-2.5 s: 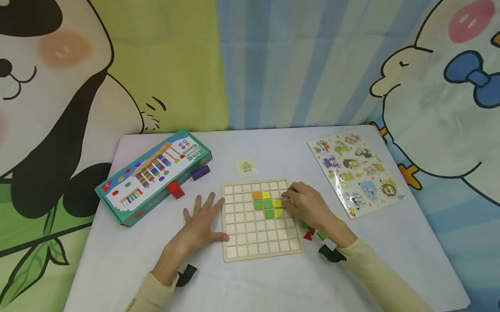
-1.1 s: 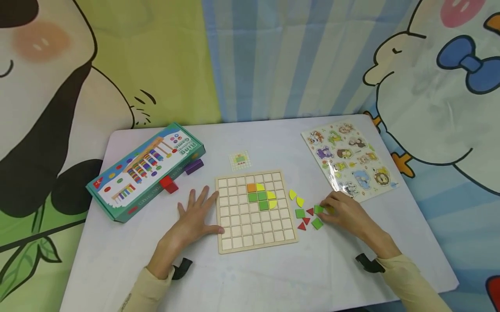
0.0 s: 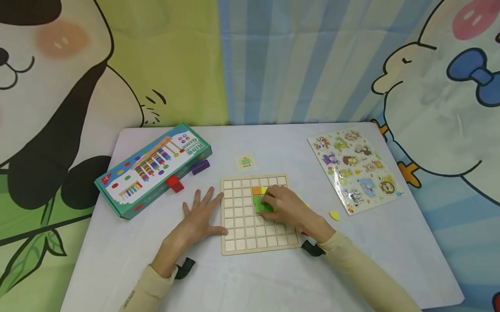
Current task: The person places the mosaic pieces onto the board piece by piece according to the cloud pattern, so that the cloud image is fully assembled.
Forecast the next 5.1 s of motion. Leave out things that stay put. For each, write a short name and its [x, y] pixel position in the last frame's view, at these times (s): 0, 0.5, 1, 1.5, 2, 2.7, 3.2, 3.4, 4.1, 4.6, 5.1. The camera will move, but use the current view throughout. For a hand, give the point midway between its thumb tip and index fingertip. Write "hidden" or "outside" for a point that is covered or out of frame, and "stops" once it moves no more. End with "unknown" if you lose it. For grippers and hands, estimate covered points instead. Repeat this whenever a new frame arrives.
yellow quarter-circle tile: [305, 206] [305, 206] [305, 206] [305, 206] [305, 206] [305, 206] [305, 207] [304, 206] [305, 204] [270, 189] [246, 192]
right hand: [259, 210] [257, 211] [260, 210] [297, 202] [316, 210] [314, 211] [303, 209] [303, 209] [305, 207] [270, 193] [246, 194]

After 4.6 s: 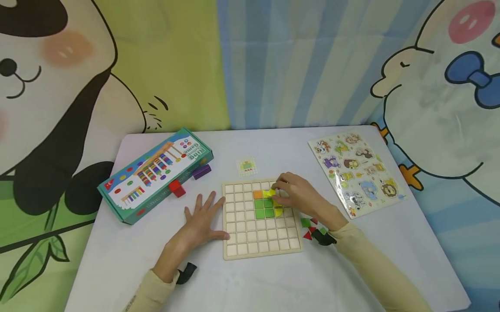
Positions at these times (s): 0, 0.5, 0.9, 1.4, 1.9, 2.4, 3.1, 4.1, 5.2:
yellow quarter-circle tile: [271, 192] [248, 196] stops
green square tile: [305, 223] [305, 223] [305, 223] [305, 223] [305, 223] [305, 223] [306, 221] [290, 203] [250, 204]
right hand: [271, 196] [247, 198] [247, 198] [266, 190] [297, 196] [308, 209] [310, 224] [293, 207] [251, 206]

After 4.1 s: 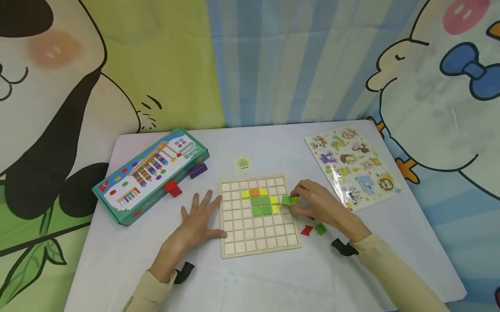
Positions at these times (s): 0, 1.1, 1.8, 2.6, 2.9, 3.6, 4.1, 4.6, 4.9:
green square tile: [287, 200] [247, 202] stops
green square tile: [320, 229] [320, 229] [320, 229] [320, 229] [321, 227] [319, 226] [315, 212] [266, 205] [249, 211]
right hand: [290, 204] [248, 204] [273, 199] [319, 218] [322, 227] [322, 230] [317, 216] [267, 208] [250, 213]

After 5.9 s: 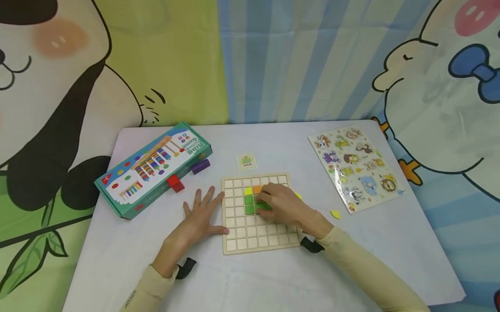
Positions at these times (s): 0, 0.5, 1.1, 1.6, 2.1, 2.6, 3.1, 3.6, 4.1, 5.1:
yellow quarter-circle tile: [335, 214] [336, 213] [336, 212] [336, 211] [331, 209] [329, 209] [327, 211] [325, 208] [272, 192] [239, 201]
right hand: [256, 207] [306, 198] [339, 214] [338, 215] [332, 214] [330, 214] [329, 213] [327, 211] [274, 196] [238, 203]

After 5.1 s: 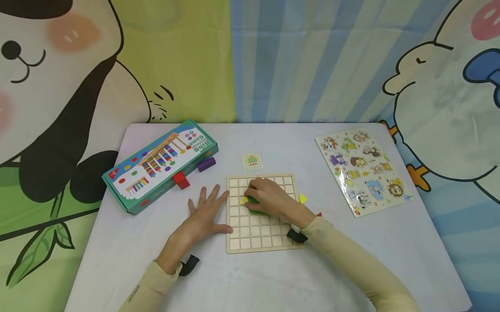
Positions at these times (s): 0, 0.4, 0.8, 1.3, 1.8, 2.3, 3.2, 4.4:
yellow quarter-circle tile: [302, 198] [302, 198] [302, 198] [303, 197] [305, 197] [302, 195] [245, 208] [244, 209]
right hand: [243, 202] [247, 199] [292, 186] [301, 201] [304, 201] [301, 197] [243, 209] [243, 211]

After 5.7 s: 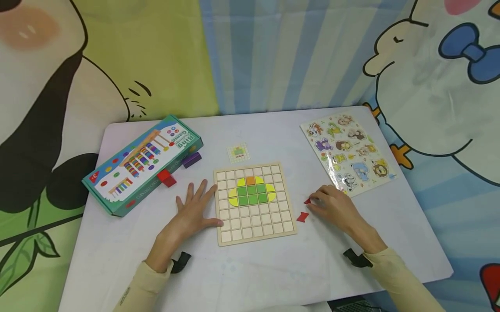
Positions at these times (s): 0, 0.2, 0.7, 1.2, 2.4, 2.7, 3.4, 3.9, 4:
red triangle tile: [308, 201] [308, 201] [298, 197] [251, 205] [245, 212] stops
right hand: [310, 205] [309, 205] [299, 200] [250, 208] [242, 213] [242, 213] [306, 212] [302, 214] [301, 213]

